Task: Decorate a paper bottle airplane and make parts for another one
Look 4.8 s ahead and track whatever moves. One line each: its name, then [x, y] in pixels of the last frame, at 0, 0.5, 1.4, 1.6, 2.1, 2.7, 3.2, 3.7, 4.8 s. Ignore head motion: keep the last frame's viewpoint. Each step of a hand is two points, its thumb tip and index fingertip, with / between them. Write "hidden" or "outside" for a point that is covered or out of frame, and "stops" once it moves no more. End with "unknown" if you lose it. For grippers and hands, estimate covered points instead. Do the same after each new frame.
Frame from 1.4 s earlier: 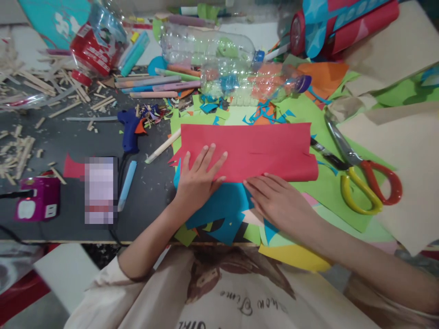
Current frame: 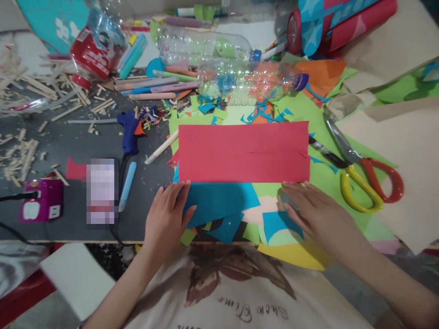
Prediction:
large red paper sheet: [244, 153] [244, 153] [254, 156] [256, 157] [240, 142] [254, 152] [283, 119] [273, 126] [209, 97]
scissors with yellow and red handles: [359, 166] [359, 166] [359, 166] [359, 166] [359, 166] [359, 166] [359, 166] [359, 166] [386, 179]
left hand: [192, 205]/[192, 182] [187, 205]/[181, 180] [188, 205]/[182, 181] [184, 205]/[179, 181] [226, 160]/[230, 148] [234, 160]/[223, 133] [247, 191]/[241, 144] [217, 159]/[217, 160] [198, 149]/[193, 146]
right hand: [285, 205]/[279, 194] [308, 202]/[303, 194] unknown

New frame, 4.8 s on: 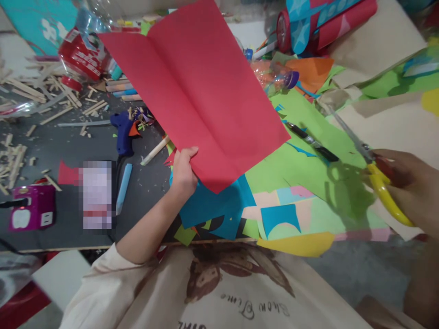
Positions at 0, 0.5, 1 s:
large red paper sheet: [202, 96] [187, 87] [193, 87]
scissors with yellow and red handles: [374, 169] [321, 223] hidden
left hand: [193, 148]/[188, 145] [189, 144]/[185, 137] [189, 144]/[188, 135]
right hand: [355, 172]/[355, 159] [323, 235]/[288, 219] unknown

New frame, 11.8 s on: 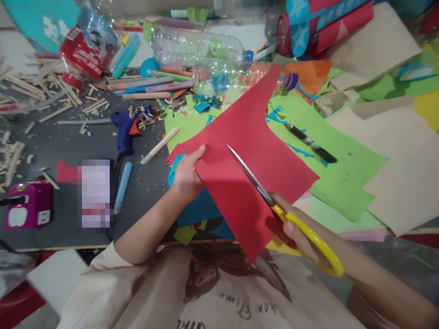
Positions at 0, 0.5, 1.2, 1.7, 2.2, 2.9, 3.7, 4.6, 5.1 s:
large red paper sheet: [252, 164] [251, 165] [251, 169] [252, 166] [255, 166] [258, 163] [256, 150] [253, 151] [265, 155]
narrow red paper strip: hidden hidden hidden hidden hidden hidden [223, 191] [216, 191] [229, 214]
scissors with yellow and red handles: [283, 212] [278, 210] [275, 207] [273, 201] [275, 197] [273, 194] [330, 168] [358, 151] [358, 151]
left hand: [205, 146]/[215, 145] [205, 144]/[211, 145] [220, 154]/[217, 158] [219, 155]/[216, 154] [224, 158]/[216, 149] [223, 158]/[220, 155] [203, 153]/[205, 136] [215, 153]/[220, 153] [201, 137]/[212, 134]
right hand: [275, 221]/[259, 215] [268, 217]/[257, 210] [268, 214]/[253, 206] [263, 213]/[247, 200] [267, 210]/[252, 203] [259, 204]/[248, 199] [310, 172]/[316, 163] [258, 131]/[259, 129] [280, 127]/[273, 129]

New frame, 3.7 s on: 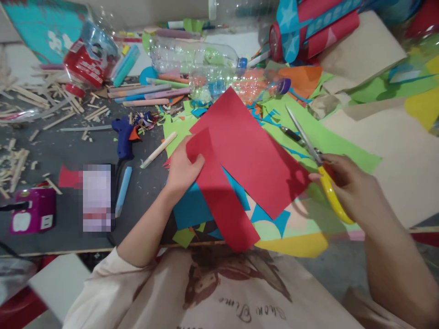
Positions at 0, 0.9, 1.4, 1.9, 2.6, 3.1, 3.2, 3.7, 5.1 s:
large red paper sheet: [252, 153] [250, 154] [261, 157] [255, 199] [251, 168] [253, 165] [253, 165] [260, 162] [260, 157]
narrow red paper strip: [221, 194] [214, 194] [228, 216] stops
scissors with yellow and red handles: [322, 169] [348, 152] stops
clear bottle with purple cap: [238, 85] [238, 85] [238, 85] [238, 85] [229, 93] [236, 133] [238, 142] [233, 146] [226, 143]
black marker pen: [294, 136] hidden hidden [290, 145] [293, 130] stops
left hand: [201, 157]/[203, 140] [213, 156]/[218, 156] [198, 141]/[210, 138] [215, 162]/[222, 147] [204, 150]/[205, 136] [204, 145]/[201, 133] [204, 145]/[201, 133] [195, 140]/[203, 135] [218, 164]/[217, 132]
right hand: [306, 173]/[312, 164] [255, 134]/[256, 132] [275, 130]/[268, 132] [298, 152]/[294, 146] [239, 106]/[233, 67] [249, 132]/[239, 110] [254, 138]/[240, 122] [238, 162]/[242, 127] [235, 184]/[227, 144]

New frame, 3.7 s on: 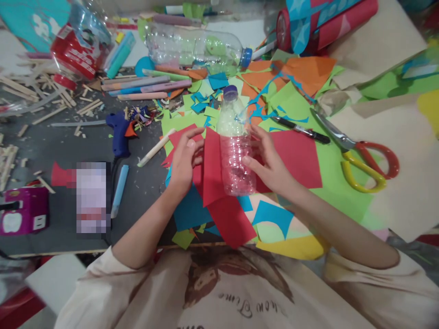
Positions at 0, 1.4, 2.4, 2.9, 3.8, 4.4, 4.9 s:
clear bottle with purple cap: [236, 144] [229, 140] [228, 143] [229, 147] [226, 144] hidden hidden
left hand: [195, 137]/[203, 132] [219, 163]/[218, 129] [218, 162]/[215, 129] [219, 162]/[216, 128] [212, 158]/[213, 128] stops
right hand: [240, 161]/[245, 124] [237, 185]/[229, 142] [238, 176]/[233, 134] [235, 186]/[231, 136] [234, 186]/[230, 135] unknown

